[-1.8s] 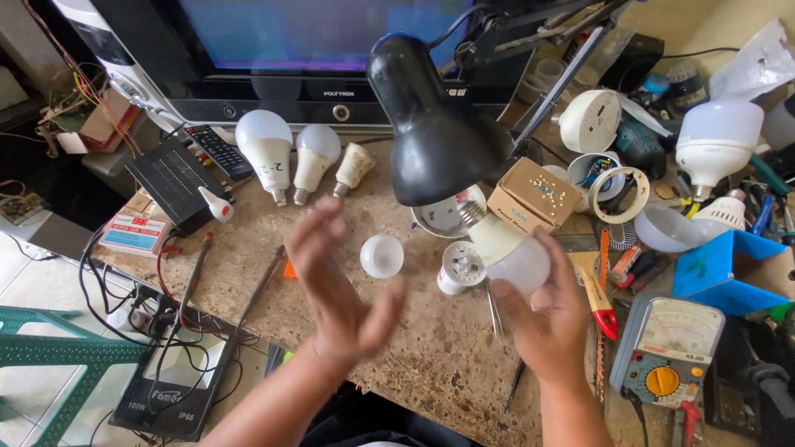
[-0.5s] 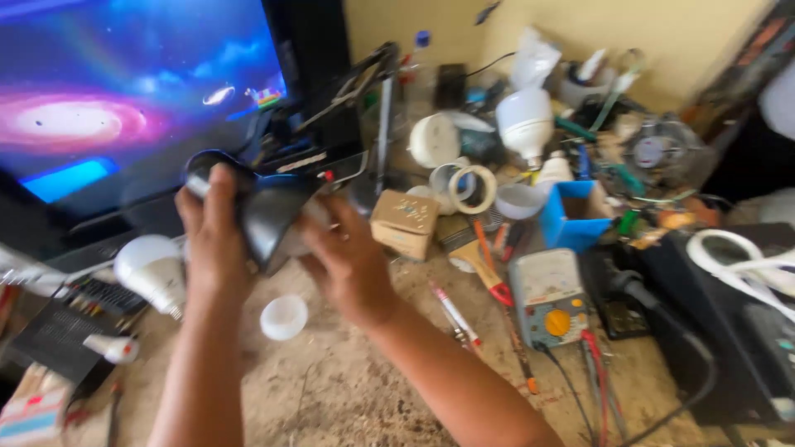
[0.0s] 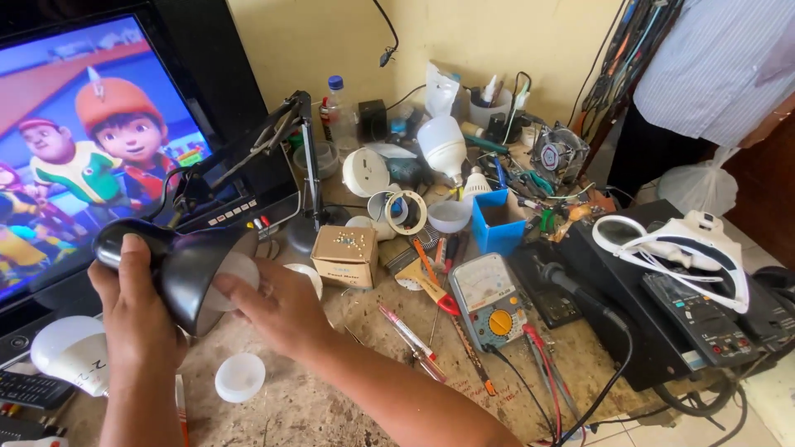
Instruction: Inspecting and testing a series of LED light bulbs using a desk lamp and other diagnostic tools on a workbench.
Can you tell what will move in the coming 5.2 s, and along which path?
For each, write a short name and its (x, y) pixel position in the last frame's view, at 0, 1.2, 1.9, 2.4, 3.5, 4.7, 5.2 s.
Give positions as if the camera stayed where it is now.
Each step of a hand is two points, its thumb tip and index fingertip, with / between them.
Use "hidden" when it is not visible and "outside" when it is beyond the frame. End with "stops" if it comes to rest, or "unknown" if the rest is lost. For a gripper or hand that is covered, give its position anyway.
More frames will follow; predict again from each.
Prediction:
black desk lamp: (184, 267) (182, 271) (181, 273) (182, 271) (182, 266) (216, 267) (204, 270)
white LED bulb with cream body: (236, 278) (231, 285) (232, 287) (234, 287) (255, 289) hidden hidden
left hand: (127, 243)/(129, 247) (125, 248)/(127, 251) (125, 248)/(128, 254) (131, 247)/(131, 253) (150, 236)/(134, 247) (245, 255)/(143, 241) (241, 385)/(214, 332)
right hand: (223, 285)/(224, 280) (225, 297)/(228, 280) (229, 299)/(241, 248) (227, 297)/(230, 284) (237, 323)/(253, 260) (326, 383)/(325, 306) (327, 376)/(325, 311)

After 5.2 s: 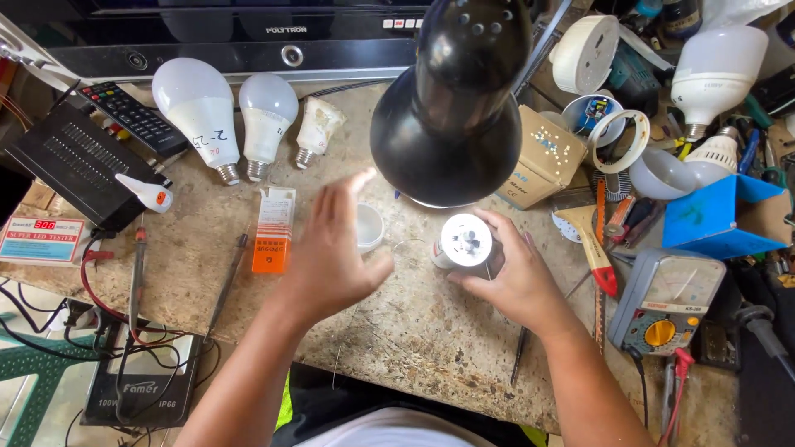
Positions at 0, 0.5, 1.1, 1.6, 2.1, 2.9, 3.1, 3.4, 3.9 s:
opened bulb with exposed LED board: (465, 241) (450, 240) (440, 235) (443, 233) (438, 233) (443, 231) (443, 234) (450, 233) (440, 232)
small frosted bulb dome: (368, 228) (377, 191) (367, 194) (359, 187) stops
left hand: (379, 249)/(373, 175) (382, 216)/(371, 145) (392, 218)/(372, 147) (449, 285)/(448, 183) (448, 268)/(439, 208) (442, 262)/(441, 199) (452, 270)/(447, 206) (457, 271)/(456, 183) (451, 266)/(447, 215)
right hand: (451, 281)/(477, 210) (431, 264)/(452, 222) (463, 272)/(484, 219) (588, 282)/(610, 247) (583, 329)/(600, 301) (543, 318)/(554, 292) (529, 319)/(546, 291) (526, 323)/(539, 297) (543, 325)/(556, 305)

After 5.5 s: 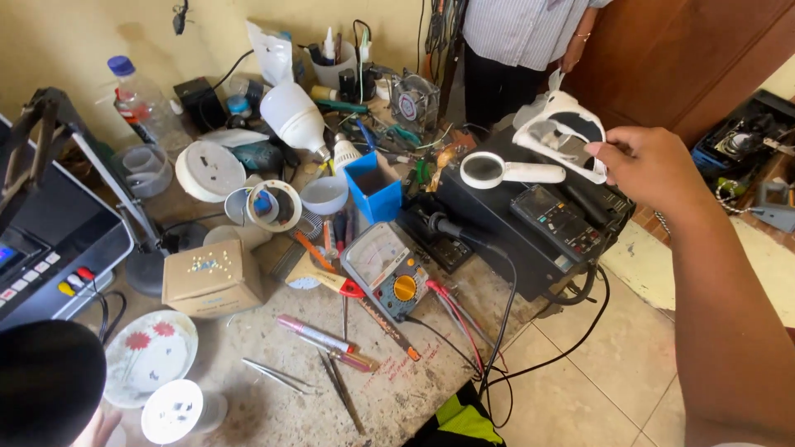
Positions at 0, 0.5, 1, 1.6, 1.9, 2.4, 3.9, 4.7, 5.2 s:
white headband magnifier visor: (562, 130) (588, 102) (603, 101) (512, 160) (513, 163) stops
white handheld magnifying glass: (494, 170) (494, 170) (526, 171) (425, 158) (414, 168) (422, 205) (239, 322) (265, 380) (266, 414)
right hand: (589, 146)/(592, 162) (610, 123)/(599, 131) (637, 115)/(628, 122) (557, 159)/(555, 152) (558, 171)/(560, 160) (564, 247)/(577, 208) (259, 347)/(256, 340) (279, 418)/(272, 387) (338, 295)/(333, 282)

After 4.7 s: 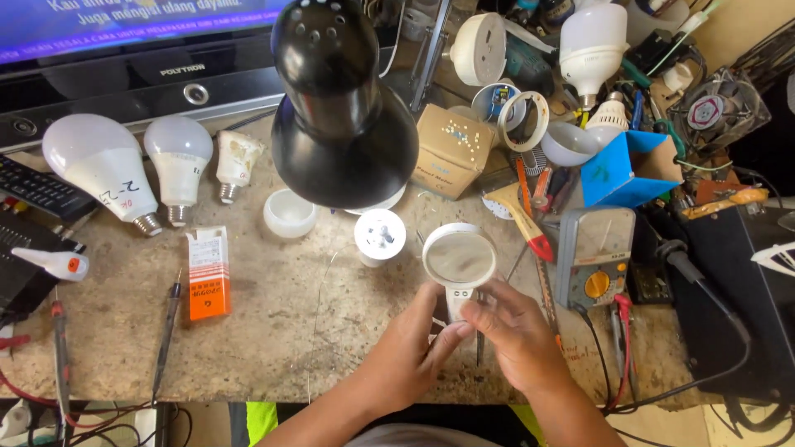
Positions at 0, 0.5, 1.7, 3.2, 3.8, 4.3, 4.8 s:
white handheld magnifying glass: (458, 264) (440, 294) (407, 294) (511, 264) (526, 267) (527, 272) (528, 277)
wooden paintbrush with red tip: (519, 217) (516, 203) (575, 197) (601, 336) (748, 357) (610, 330) (596, 363)
left hand: (468, 327)/(464, 297) (434, 343)/(432, 314) (417, 343)/(406, 318) (505, 311)/(485, 292) (488, 288)/(489, 259) (476, 286)/(491, 265) (480, 296)/(488, 272)
right hand: (467, 305)/(455, 273) (529, 239)/(530, 224) (606, 228)/(626, 184) (601, 332)/(598, 307) (692, 349)/(717, 311) (591, 350)/(599, 316) (582, 345)/(587, 336)

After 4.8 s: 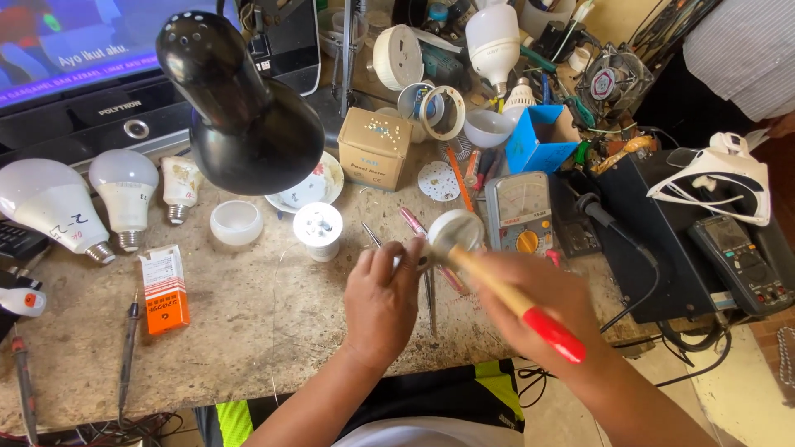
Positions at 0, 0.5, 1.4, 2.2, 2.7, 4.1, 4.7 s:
opened bulb with exposed LED board: (318, 227) (318, 227) (318, 227) (317, 221) (327, 221) (336, 224) (339, 227)
white handheld magnifying glass: (451, 236) (375, 264) (427, 248) (336, 251) (344, 251) (357, 254) (358, 256)
wooden paintbrush with red tip: (499, 288) (489, 200) (450, 200) stops
left hand: (414, 261)/(415, 237) (371, 298)/(347, 265) (408, 317)/(369, 283) (343, 241)/(281, 189) (342, 247)/(312, 198) (346, 250)/(321, 206) (345, 251)/(327, 209)
right hand: (487, 276)/(488, 266) (482, 193)/(489, 174) (409, 269)/(393, 267) (367, 267)/(356, 226) (374, 265)/(367, 226) (381, 259)/(383, 228) (384, 261)/(387, 230)

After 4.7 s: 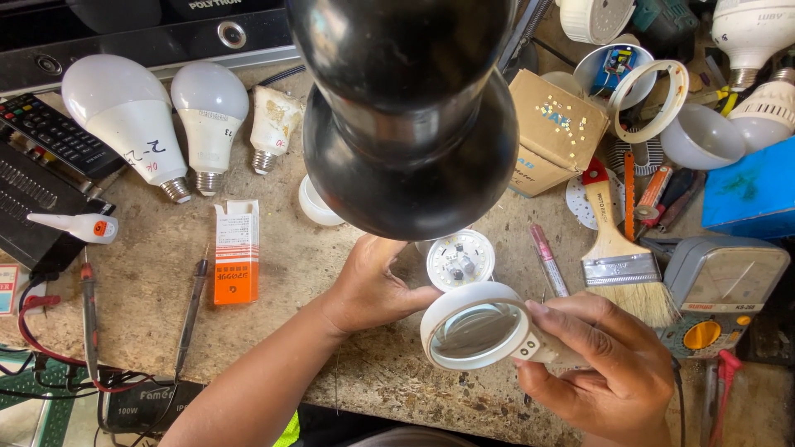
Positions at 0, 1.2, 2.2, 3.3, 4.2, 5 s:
opened bulb with exposed LED board: (460, 261) (465, 277) (468, 281) (467, 280) (449, 242) (448, 241)
white handheld magnifying glass: (484, 329) (499, 343) (495, 344) (497, 340) (473, 295) (473, 291)
left hand: (458, 293)/(448, 229) (462, 318)/(456, 245) (463, 329)/(458, 252) (461, 323)/(458, 250) (450, 287)/(439, 223) (447, 287)/(438, 222)
right hand: (521, 355)/(539, 308) (533, 373)/(557, 321) (532, 371)/(555, 323) (532, 370)/(558, 318) (502, 327)/(525, 285) (501, 322)/(525, 282)

